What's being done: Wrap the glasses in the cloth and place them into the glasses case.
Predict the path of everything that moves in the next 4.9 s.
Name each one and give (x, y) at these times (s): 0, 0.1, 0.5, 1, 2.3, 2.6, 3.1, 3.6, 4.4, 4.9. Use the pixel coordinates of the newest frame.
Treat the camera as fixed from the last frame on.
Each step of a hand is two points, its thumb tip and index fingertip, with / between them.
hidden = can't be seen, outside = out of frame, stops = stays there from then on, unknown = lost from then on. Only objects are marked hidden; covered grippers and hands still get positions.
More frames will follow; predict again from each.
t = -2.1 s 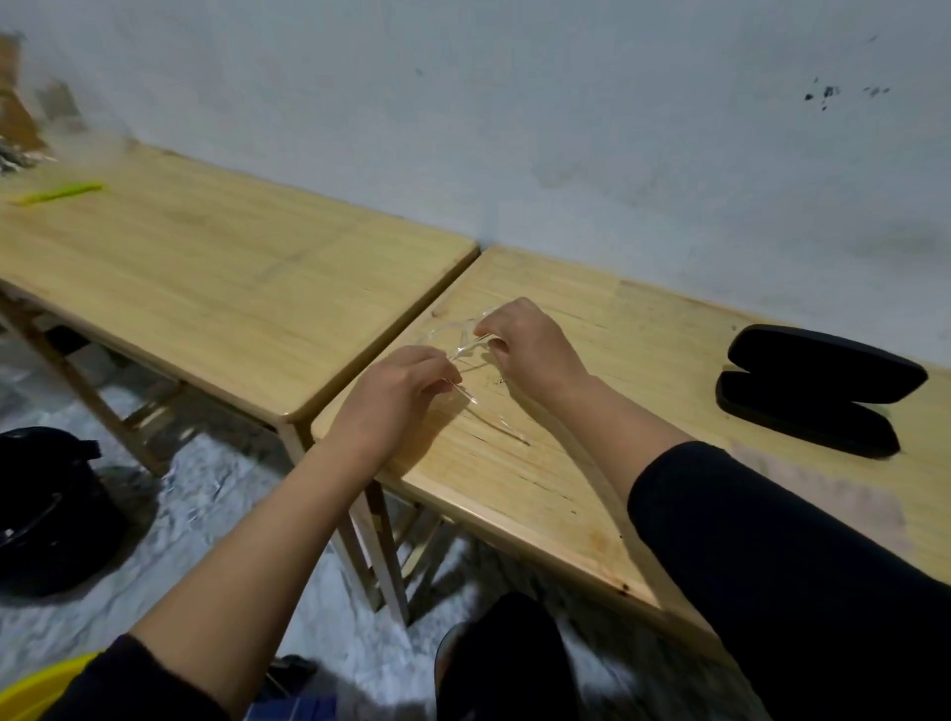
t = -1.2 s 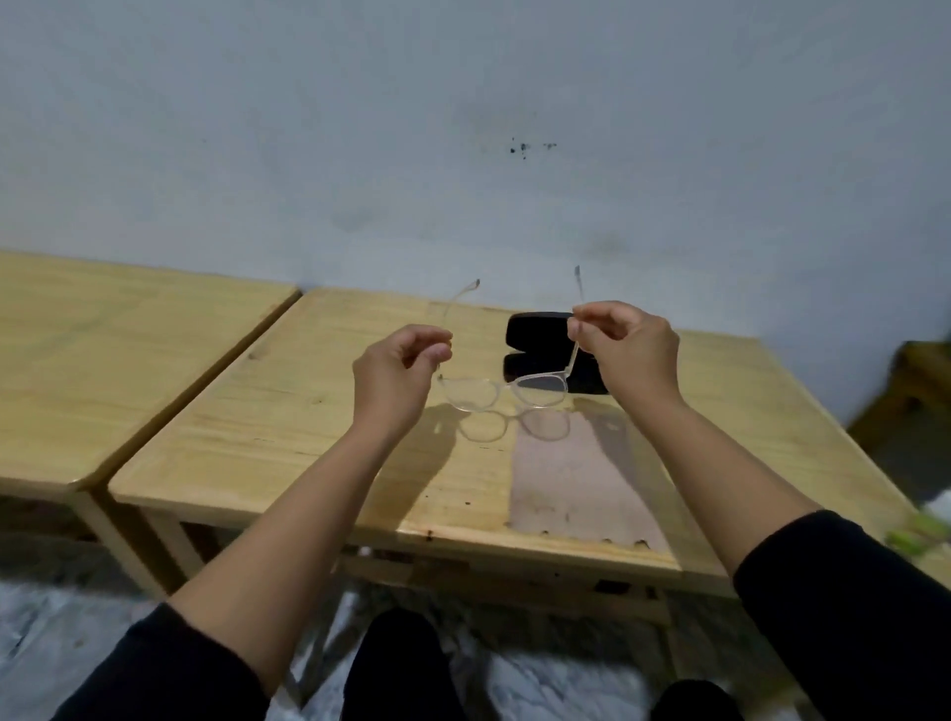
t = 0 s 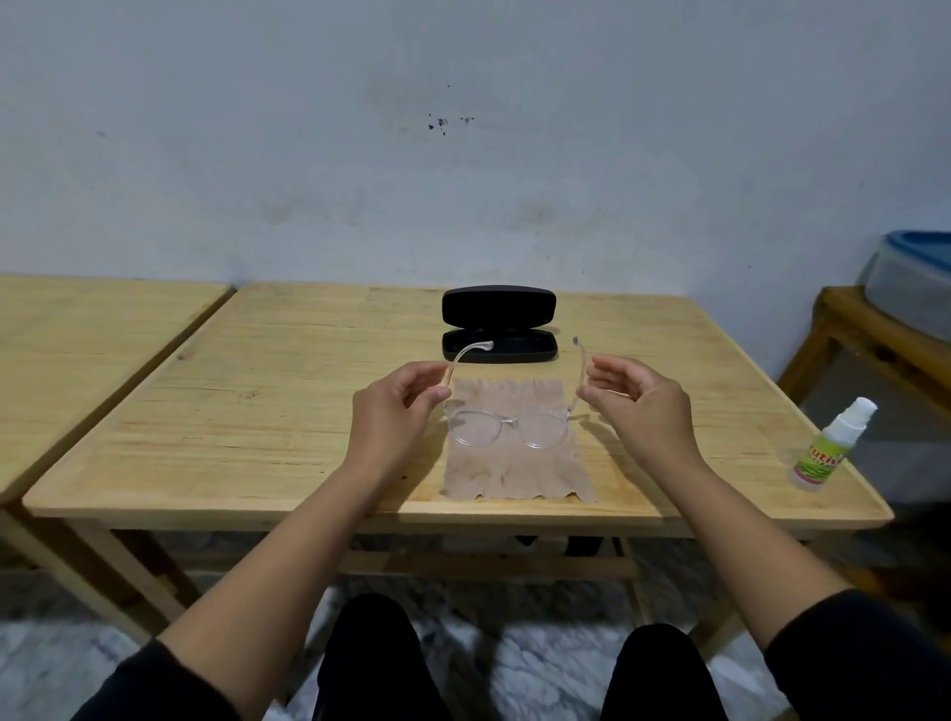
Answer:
clear-framed glasses: (510, 425) (509, 414) (509, 414) (509, 414) (509, 414) (509, 414) (509, 414) (509, 414) (508, 403) (516, 412)
beige cleaning cloth: (514, 444) (514, 444) (511, 443) (510, 417) (510, 411) (509, 416) (509, 422) (509, 422) (509, 425) (516, 428)
left hand: (445, 386)/(446, 363) (434, 394)/(434, 369) (464, 493)/(469, 470) (461, 401)/(457, 395) (459, 367)/(463, 375) (452, 363)/(464, 386) (427, 384)/(429, 382) (463, 423)/(464, 424) (446, 382)/(460, 375) (473, 392)/(482, 373)
right hand: (582, 387)/(594, 355) (595, 397)/(604, 368) (571, 493)/(560, 469) (565, 404)/(562, 411) (556, 383)/(553, 382) (565, 373)/(550, 387) (596, 372)/(584, 378) (559, 418)/(556, 411) (556, 396)/(547, 388) (567, 391)/(559, 386)

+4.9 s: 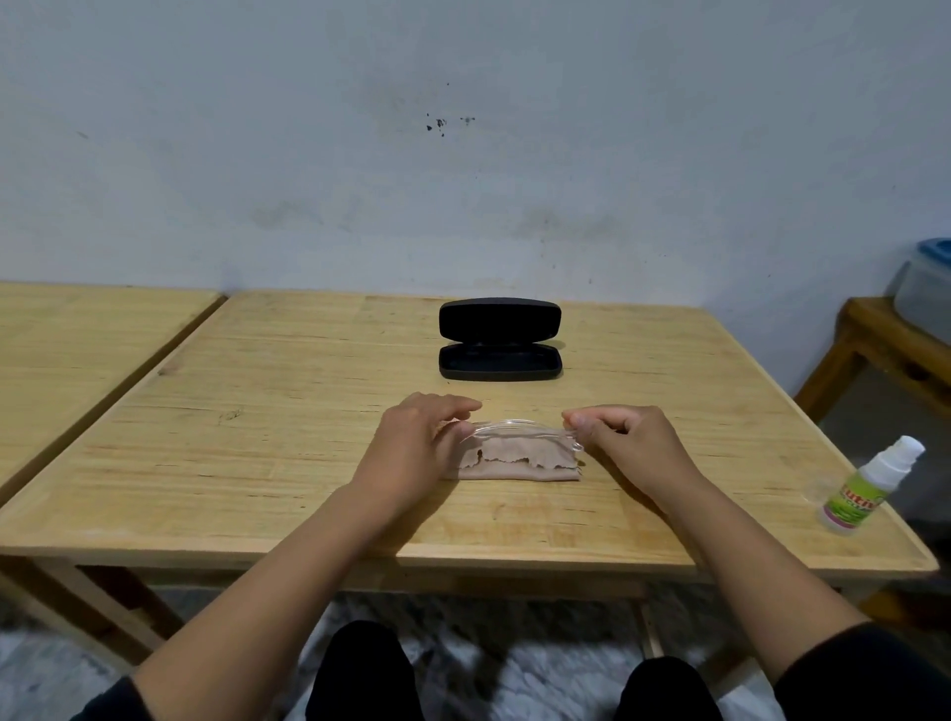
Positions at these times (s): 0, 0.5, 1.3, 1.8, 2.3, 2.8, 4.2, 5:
clear-framed glasses: (517, 434) (512, 431) (508, 330) (503, 340) (502, 341) (502, 341) hidden hidden
beige cleaning cloth: (516, 458) (515, 456) (509, 347) (506, 357) (503, 356) (503, 356) hidden hidden
black glasses case: (499, 339) (499, 339) (499, 339) (499, 339) (499, 339) (501, 340) (492, 300) (479, 295)
left hand: (469, 419)/(479, 396) (472, 423)/(476, 419) (468, 323)/(476, 321) (469, 337)/(473, 334) (459, 336)/(446, 318) (464, 373)/(432, 324) (450, 309)/(437, 284) (444, 302)/(432, 284)
right hand: (571, 418)/(563, 410) (554, 428)/(548, 421) (543, 326)/(538, 319) (540, 336)/(535, 332) (558, 323)/(557, 320) (558, 312)/(554, 303) (537, 310)/(548, 294) (522, 313)/(530, 285)

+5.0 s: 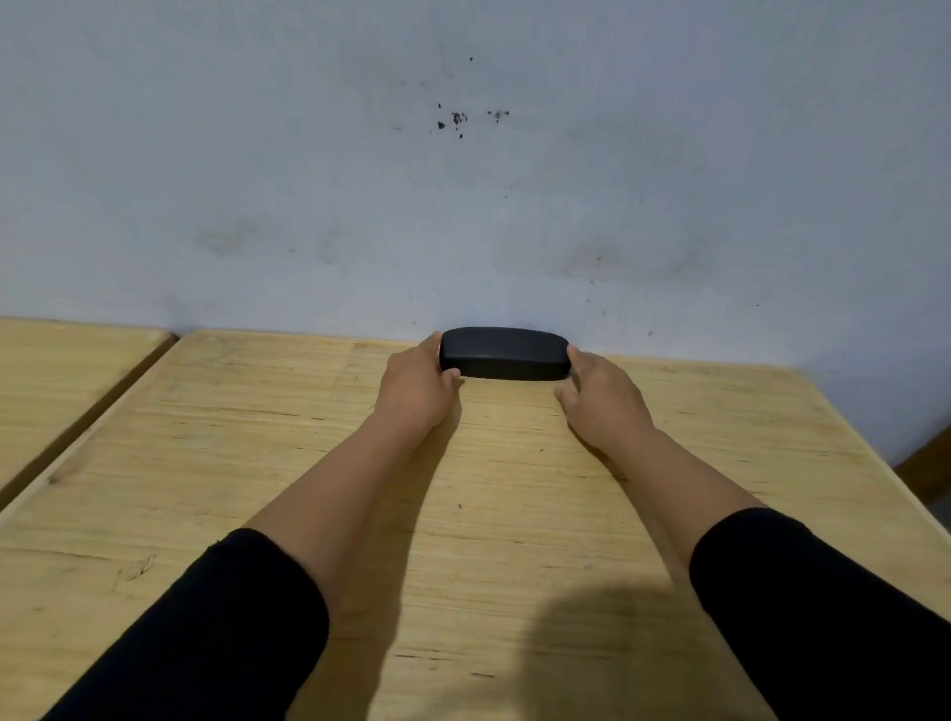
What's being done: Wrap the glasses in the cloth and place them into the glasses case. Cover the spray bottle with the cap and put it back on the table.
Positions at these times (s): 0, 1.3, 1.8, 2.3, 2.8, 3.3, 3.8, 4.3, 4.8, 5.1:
small spray bottle with green label: hidden outside outside outside outside outside outside outside (754, 444) (648, 356)
clear plastic bottle cap: hidden hidden hidden outside outside outside outside outside (779, 398) (660, 319)
left hand: (457, 365)/(441, 336) outside/(939, 454) outside outside outside outside outside/(941, 650) outside/(916, 625) (527, 455)/(500, 426) (516, 443)/(486, 406)
right hand: (562, 381)/(572, 339) outside outside outside outside outside outside outside (735, 458)/(784, 378) (648, 368)/(661, 304)

